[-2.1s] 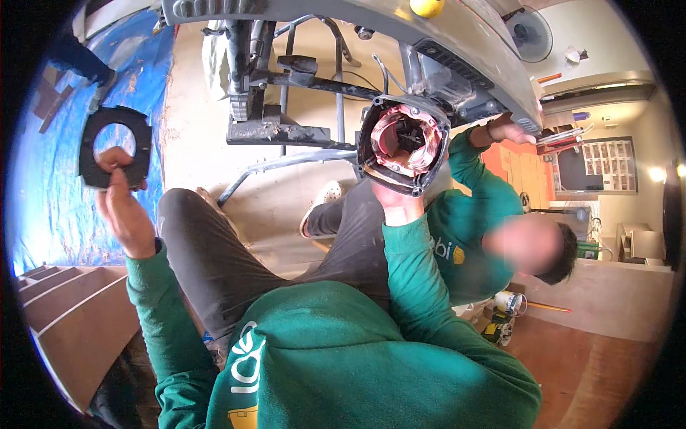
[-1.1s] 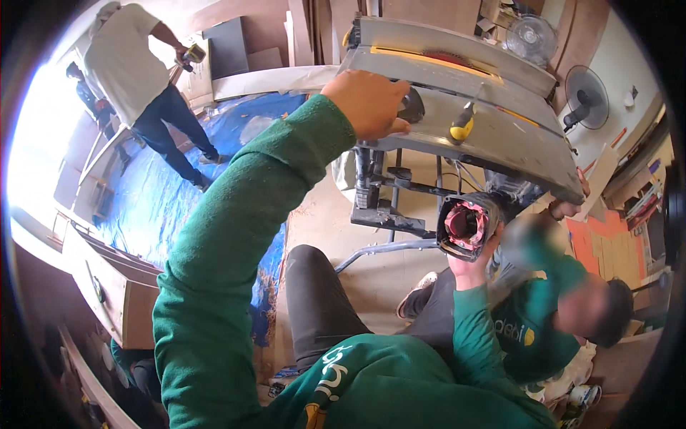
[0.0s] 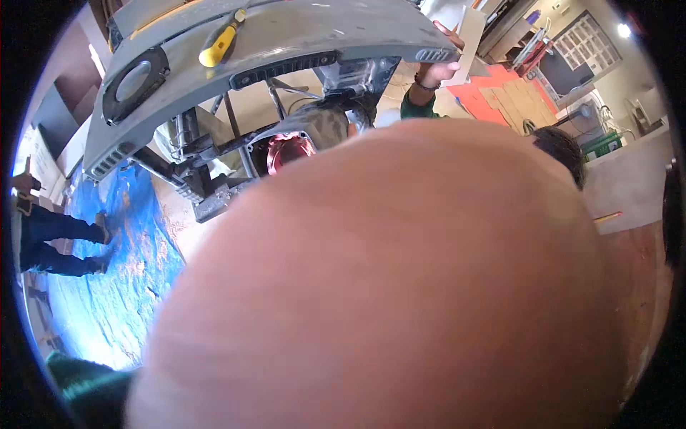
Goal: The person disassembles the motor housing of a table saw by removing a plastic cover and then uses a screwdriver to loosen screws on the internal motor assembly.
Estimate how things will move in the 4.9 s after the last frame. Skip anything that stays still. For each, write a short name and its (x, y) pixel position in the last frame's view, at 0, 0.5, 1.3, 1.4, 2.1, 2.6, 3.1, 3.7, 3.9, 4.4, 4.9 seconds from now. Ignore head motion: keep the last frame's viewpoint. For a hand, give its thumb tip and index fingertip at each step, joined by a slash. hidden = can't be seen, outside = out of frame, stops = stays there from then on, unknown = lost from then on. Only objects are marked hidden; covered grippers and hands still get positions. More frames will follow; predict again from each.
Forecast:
black motor housing with copper windings: (295, 145) (307, 154) (309, 152) (311, 150) (322, 140) (333, 126) (333, 166) (326, 178) (311, 183) (276, 193) (277, 190)
left hand: (330, 279)/(326, 266) (464, 281)/(458, 252) (294, 204)/(280, 180) (306, 195)/(289, 166) (342, 222)/(303, 161) (304, 210)/(238, 161) (326, 194)/(295, 147) (307, 210)/(279, 144) (296, 213)/(281, 151) (301, 221)/(281, 151) (318, 214)/(293, 158)
right hand: (356, 118)/(309, 113) (350, 120)/(297, 121) (356, 123)/(305, 117) (362, 127)/(309, 123) (363, 136)/(322, 128) (353, 131)/(319, 123) (381, 136)/(343, 132) (376, 138)/(348, 134) (360, 152)/(349, 133) (263, 233)/(267, 156) (258, 240)/(248, 158)

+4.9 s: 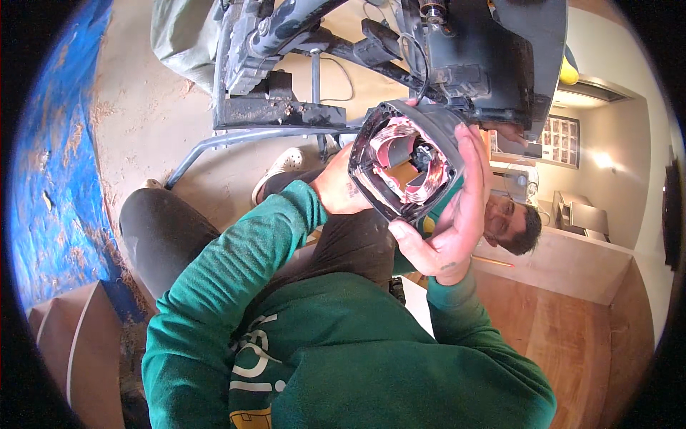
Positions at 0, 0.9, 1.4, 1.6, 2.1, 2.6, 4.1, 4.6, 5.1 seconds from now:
black motor housing with copper windings: (407, 161) (405, 121) (399, 115) (398, 117) (399, 116) (385, 119) (420, 176) (420, 177) (433, 175)
left hand: (402, 196)/(410, 129) (422, 180)/(432, 124) (424, 184)/(427, 113) (422, 180)/(427, 110) (421, 183)/(427, 122) (422, 184)/(422, 130) (405, 202)/(422, 114) (398, 202)/(426, 124) (395, 197)/(427, 120)
right hand: (393, 217)/(461, 136) (388, 188)/(379, 163) (387, 183)/(368, 150) (392, 185)/(368, 154) (384, 183)/(376, 157) (404, 174)/(373, 100) (391, 202)/(464, 149) (429, 190)/(467, 143) (428, 187)/(450, 157)

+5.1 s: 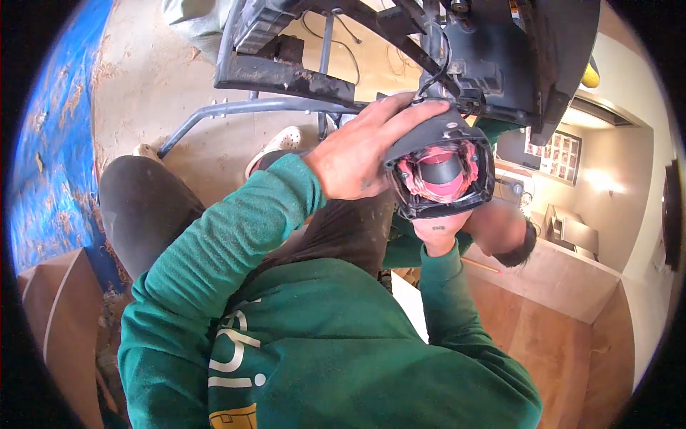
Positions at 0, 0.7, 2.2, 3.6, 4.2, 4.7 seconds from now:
black motor housing with copper windings: (439, 164) (447, 154) (432, 161) (434, 156) (456, 141) (448, 139)
left hand: (398, 182)/(442, 105) (409, 182)/(435, 98) (410, 194)/(425, 101) (417, 191)/(421, 95) (424, 191)/(424, 75) (423, 183)/(427, 103)
right hand: (432, 177)/(457, 149) (404, 182)/(463, 147) (409, 179)/(472, 143) (408, 170)/(473, 133) (404, 174)/(483, 142) (393, 179)/(477, 141)

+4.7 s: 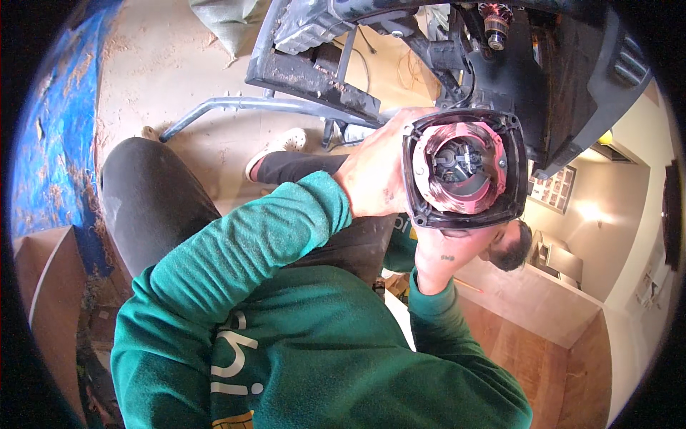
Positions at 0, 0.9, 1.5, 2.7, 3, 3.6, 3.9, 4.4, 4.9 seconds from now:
black motor housing with copper windings: (464, 168) (443, 193) (442, 194) (437, 198) (432, 190) (434, 185) (453, 183) (482, 184) (482, 183)
left hand: (435, 206)/(448, 131) (434, 203)/(455, 149) (432, 210)/(455, 147) (430, 204)/(456, 146) (431, 203)/(454, 144) (433, 203)/(456, 142) (440, 208)/(458, 138) (444, 214)/(466, 119) (441, 210)/(463, 117)
right hand: (406, 200)/(491, 174) (435, 204)/(489, 184) (440, 207)/(491, 191) (434, 206)/(488, 186) (431, 193)/(494, 171) (430, 199)/(488, 174) (439, 205)/(489, 184) (437, 215)/(473, 193) (452, 221)/(483, 188)

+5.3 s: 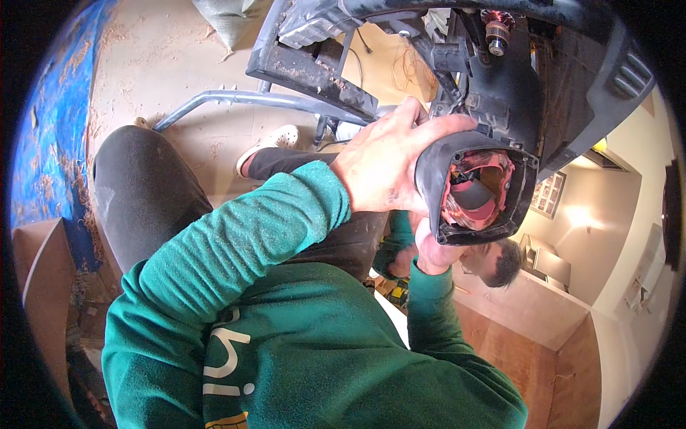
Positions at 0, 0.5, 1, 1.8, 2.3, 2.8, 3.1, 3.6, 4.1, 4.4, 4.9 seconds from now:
black motor housing with copper windings: (477, 187) (470, 182) (466, 184) (425, 174) (433, 165) (435, 172) (437, 180) (444, 178) (458, 176) (444, 175) (429, 176)
left hand: (435, 207)/(465, 121) (432, 199)/(456, 125) (427, 196)/(452, 124) (432, 182)/(445, 132) (431, 186)/(448, 142) (436, 186)/(453, 143) (440, 186)/(457, 145) (446, 190)/(462, 146) (452, 195)/(461, 135) (446, 196)/(465, 140) (435, 189)/(452, 129)
right hand: (464, 237)/(465, 198) (418, 207)/(471, 193) (413, 204)/(466, 188) (470, 196)/(501, 161) (469, 210)/(508, 161) (480, 187)/(508, 161) (477, 189)/(500, 158) (487, 192)/(503, 163) (478, 195)/(498, 174) (475, 186)/(493, 165) (475, 185)/(495, 158)

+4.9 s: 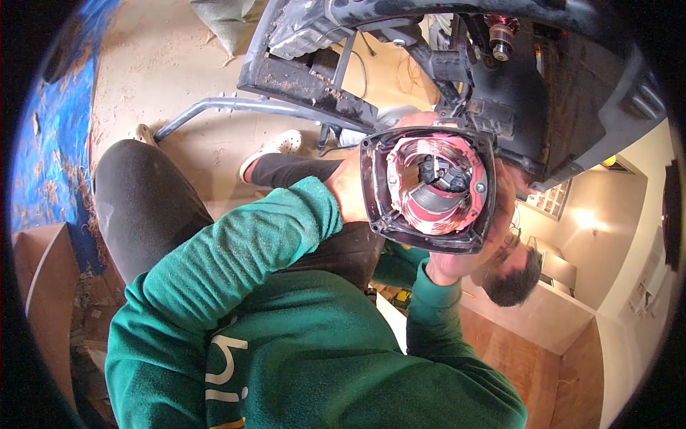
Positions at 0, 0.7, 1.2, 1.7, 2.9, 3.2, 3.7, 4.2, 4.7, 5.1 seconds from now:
black motor housing with copper windings: (430, 189) (450, 191) (437, 191) (436, 188) (451, 170) (445, 172) (447, 183) (456, 184) (477, 194) (476, 194)
left hand: (436, 203)/(454, 139) (441, 208)/(457, 149) (435, 204)/(448, 136) (436, 198)/(453, 136) (430, 196)/(448, 145) (431, 202)/(451, 151) (443, 202)/(459, 140) (438, 211)/(452, 131) (441, 213)/(462, 128) (434, 209)/(458, 127)
right hand: (478, 199)/(500, 169) (484, 203)/(498, 177) (475, 199)/(497, 172) (492, 220)/(501, 167) (479, 203)/(497, 173) (480, 210)/(503, 172) (475, 199)/(494, 173) (501, 274)/(546, 223) (466, 252)/(475, 219) (470, 246)/(470, 209)

